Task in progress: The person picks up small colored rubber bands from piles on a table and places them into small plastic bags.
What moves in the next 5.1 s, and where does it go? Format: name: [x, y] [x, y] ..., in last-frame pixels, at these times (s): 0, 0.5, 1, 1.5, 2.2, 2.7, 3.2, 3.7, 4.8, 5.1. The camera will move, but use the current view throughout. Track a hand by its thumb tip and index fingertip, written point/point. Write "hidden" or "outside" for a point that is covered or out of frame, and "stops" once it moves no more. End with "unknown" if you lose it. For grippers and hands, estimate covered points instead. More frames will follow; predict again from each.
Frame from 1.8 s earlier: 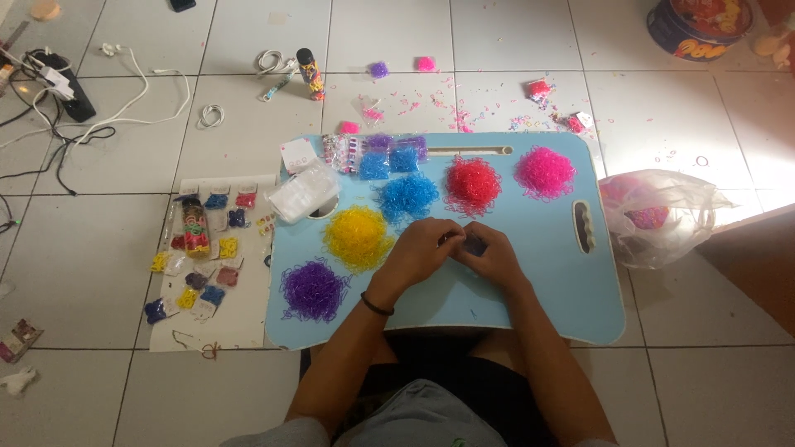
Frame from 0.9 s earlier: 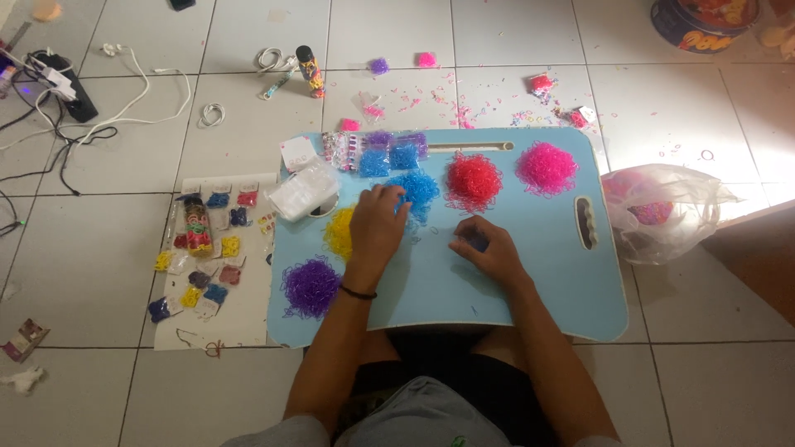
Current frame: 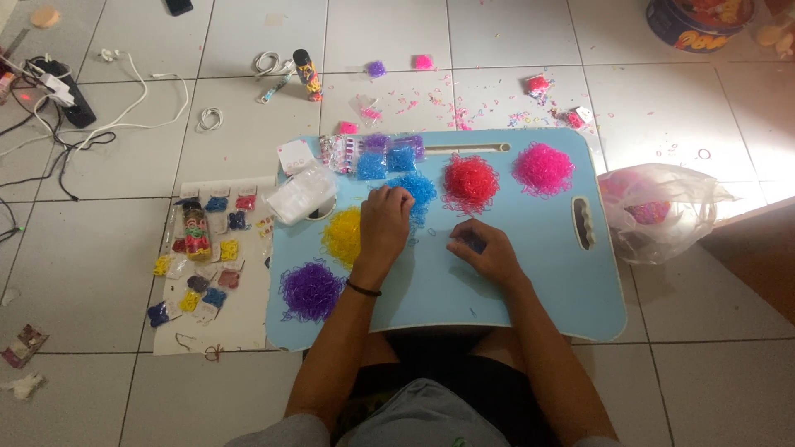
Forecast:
small clear plastic bag of blue rubber bands: [473, 242] [475, 242] [474, 243] [475, 241] [473, 244] [436, 277] [435, 279] [439, 279] [414, 268] [412, 266]
left hand: [411, 198]/[408, 199] [436, 210]/[434, 205] [463, 234]/[467, 223] [463, 230]/[467, 220] [469, 262]/[459, 242] [446, 289]/[444, 273] [445, 295]/[444, 280] [446, 294]/[447, 278] [436, 277]/[423, 259] [431, 274]/[420, 258]
right hand: [451, 246]/[453, 237] [452, 242]/[454, 235] [450, 239]/[456, 239] [452, 240]/[455, 238] [506, 214]/[461, 215] [469, 275]/[460, 259] [447, 269]/[439, 279] [455, 260]/[449, 278] [428, 262]/[451, 223] [433, 256]/[454, 220]

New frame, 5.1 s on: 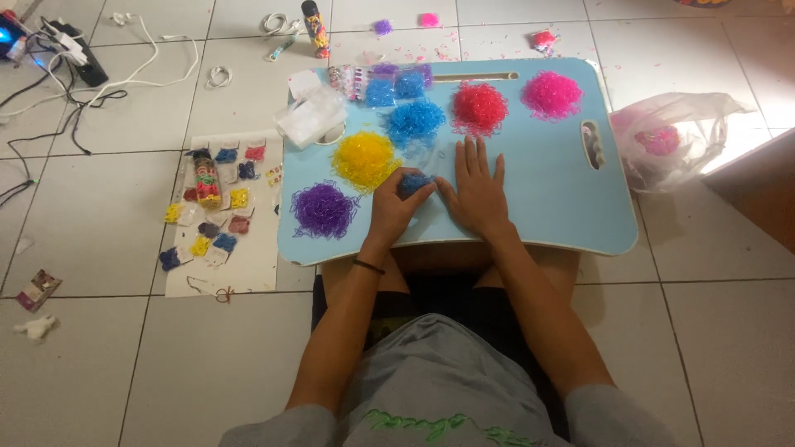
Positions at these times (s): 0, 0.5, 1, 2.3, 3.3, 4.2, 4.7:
right hand: [437, 177]/[457, 144] [442, 145]/[453, 122] [446, 245]/[463, 206] [455, 140]/[455, 132] [463, 137]/[461, 136] [458, 137]/[457, 136] [468, 138]/[465, 132]

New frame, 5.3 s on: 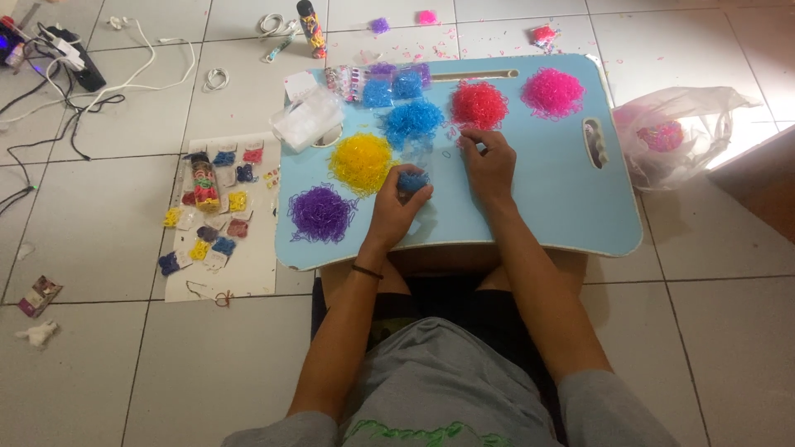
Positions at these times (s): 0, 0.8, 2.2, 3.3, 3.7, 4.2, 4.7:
small clear plastic bag of blue rubber bands: [414, 180] [431, 188] [429, 186] [427, 187] [430, 191] [431, 193] [433, 199]
left hand: [431, 186]/[418, 170] [427, 193]/[425, 188] [430, 191]/[421, 175] [430, 194]/[424, 178] [431, 199]/[428, 182] [433, 203]/[431, 181] [432, 205]/[432, 184]
right hand: [466, 137]/[464, 129] [466, 137]/[465, 131] [466, 138]/[464, 132] [466, 128]/[469, 125] [446, 160]/[438, 159] [429, 177]/[440, 173] [423, 185]/[433, 182]

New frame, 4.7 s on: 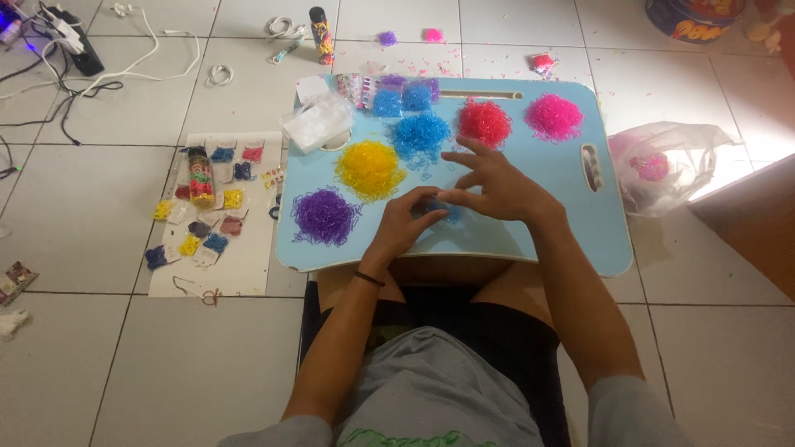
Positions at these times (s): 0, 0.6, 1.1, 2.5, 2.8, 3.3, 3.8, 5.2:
small clear plastic bag of blue rubber bands: [442, 209] [444, 200] [446, 203] [447, 191] [449, 191] [452, 190] [449, 203] [413, 289]
left hand: [441, 215]/[442, 194] [443, 205]/[438, 193] [438, 209]/[437, 205] [444, 195]/[439, 194] [451, 198]/[446, 191] [447, 199]/[442, 191] [446, 212]/[443, 200] [405, 298]/[406, 287]
right hand: [438, 194]/[445, 192] [451, 207]/[452, 199] [452, 214]/[456, 210] [508, 201]/[518, 204] [509, 199]/[519, 199] [512, 201]/[524, 188] [490, 236]/[505, 205] unknown

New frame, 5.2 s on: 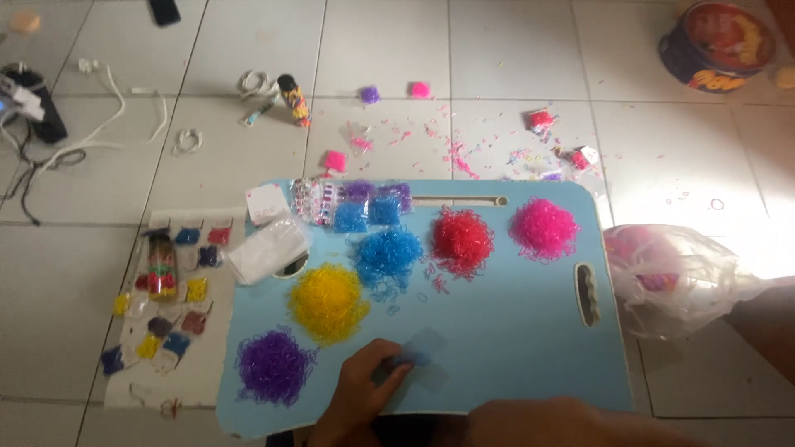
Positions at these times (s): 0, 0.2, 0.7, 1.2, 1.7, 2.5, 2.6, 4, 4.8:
small clear plastic bag of blue rubber bands: [412, 358] [421, 307] [452, 257] [457, 254] [469, 249] stops
left hand: [406, 369]/[405, 357] [419, 323]/[415, 312] [451, 263]/[446, 256] [455, 259]/[451, 252] [469, 255]/[464, 247] stops

